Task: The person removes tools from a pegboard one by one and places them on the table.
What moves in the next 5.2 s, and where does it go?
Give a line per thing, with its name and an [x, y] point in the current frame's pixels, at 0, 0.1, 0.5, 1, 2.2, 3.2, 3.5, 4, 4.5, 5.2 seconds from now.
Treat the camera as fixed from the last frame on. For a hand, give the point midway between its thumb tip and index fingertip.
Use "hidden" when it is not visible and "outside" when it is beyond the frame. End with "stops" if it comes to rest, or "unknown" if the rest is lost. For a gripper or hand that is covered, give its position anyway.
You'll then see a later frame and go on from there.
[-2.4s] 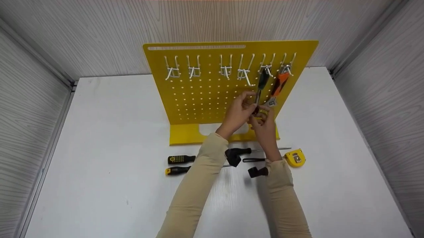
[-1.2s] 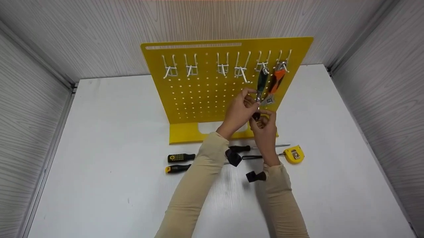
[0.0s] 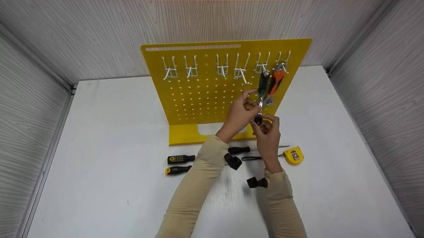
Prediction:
ratchet wrench with dark green handle: [262, 97] [262, 97] [263, 99] [261, 105] [247, 117] [229, 138] [221, 144] [212, 156] [206, 165] [198, 175]
left hand: [257, 96] [257, 96] [258, 98] [256, 101] [234, 111] [211, 134] [204, 142] [195, 156] [189, 164] [182, 175]
right hand: [253, 116] [254, 116] [254, 117] [256, 122] [259, 127] [248, 138] [241, 142] [232, 153] [225, 162] [218, 171]

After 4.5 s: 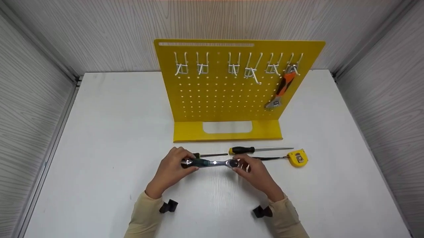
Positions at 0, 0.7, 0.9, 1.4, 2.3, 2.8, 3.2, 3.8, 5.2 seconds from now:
ratchet wrench with dark green handle: [211, 163] [202, 173] [200, 175] [199, 175] stops
left hand: [194, 161] [185, 172] [184, 173] [183, 174] [182, 177] [182, 177] [180, 176] [179, 172] [194, 141]
right hand: [230, 161] [222, 170] [220, 171] [219, 172] [218, 175] [218, 174] [219, 174] [222, 173] [255, 135]

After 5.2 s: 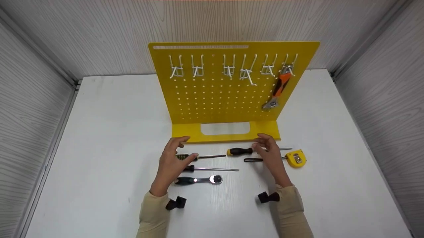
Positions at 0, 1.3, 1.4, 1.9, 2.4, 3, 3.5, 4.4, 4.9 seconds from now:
left hand: [192, 143] [238, 116] [239, 115] [248, 109] [252, 104] [265, 100] [272, 97] stops
right hand: [252, 136] [269, 109] [268, 108] [269, 105] stops

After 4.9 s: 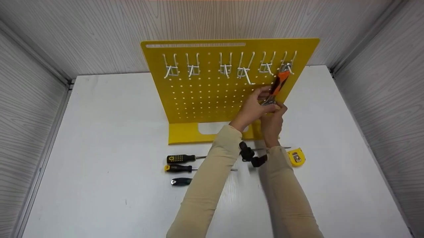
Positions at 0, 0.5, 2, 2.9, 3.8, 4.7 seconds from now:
adjustable wrench with orange and black handle: [278, 85] [278, 87] [280, 93] [281, 95] [285, 101] [278, 108]
left hand: [271, 94] [272, 90] [276, 90] [276, 92] [280, 98] [272, 103]
right hand: [266, 103] [265, 104] [267, 117] [268, 119] [270, 123] [274, 127]

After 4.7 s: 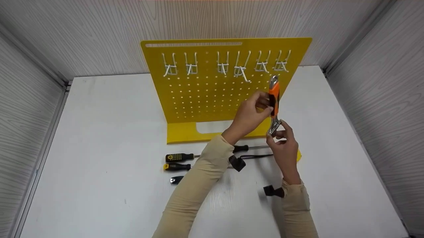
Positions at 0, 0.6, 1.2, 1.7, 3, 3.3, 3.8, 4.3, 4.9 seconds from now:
adjustable wrench with orange and black handle: [274, 105] [270, 110] [266, 118] [262, 133] [262, 145] [263, 148] [265, 155] [269, 159] [268, 164]
left hand: [269, 100] [263, 104] [256, 113] [252, 127] [249, 143] [250, 146] [250, 153] [252, 158] [250, 163]
right hand: [271, 124] [276, 124] [279, 126] [275, 135] [278, 144] [281, 146] [284, 151] [288, 155] [288, 159]

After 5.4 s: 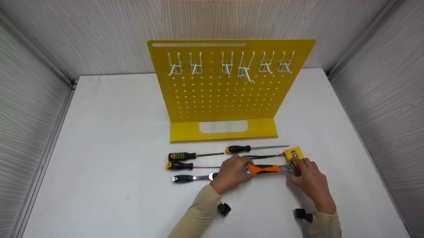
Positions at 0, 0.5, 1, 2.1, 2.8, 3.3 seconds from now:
left hand: [249, 167] [249, 169] [248, 171] [245, 172] [244, 167] [236, 159]
right hand: [289, 164] [287, 167] [286, 167] [285, 168] [287, 165] [281, 158]

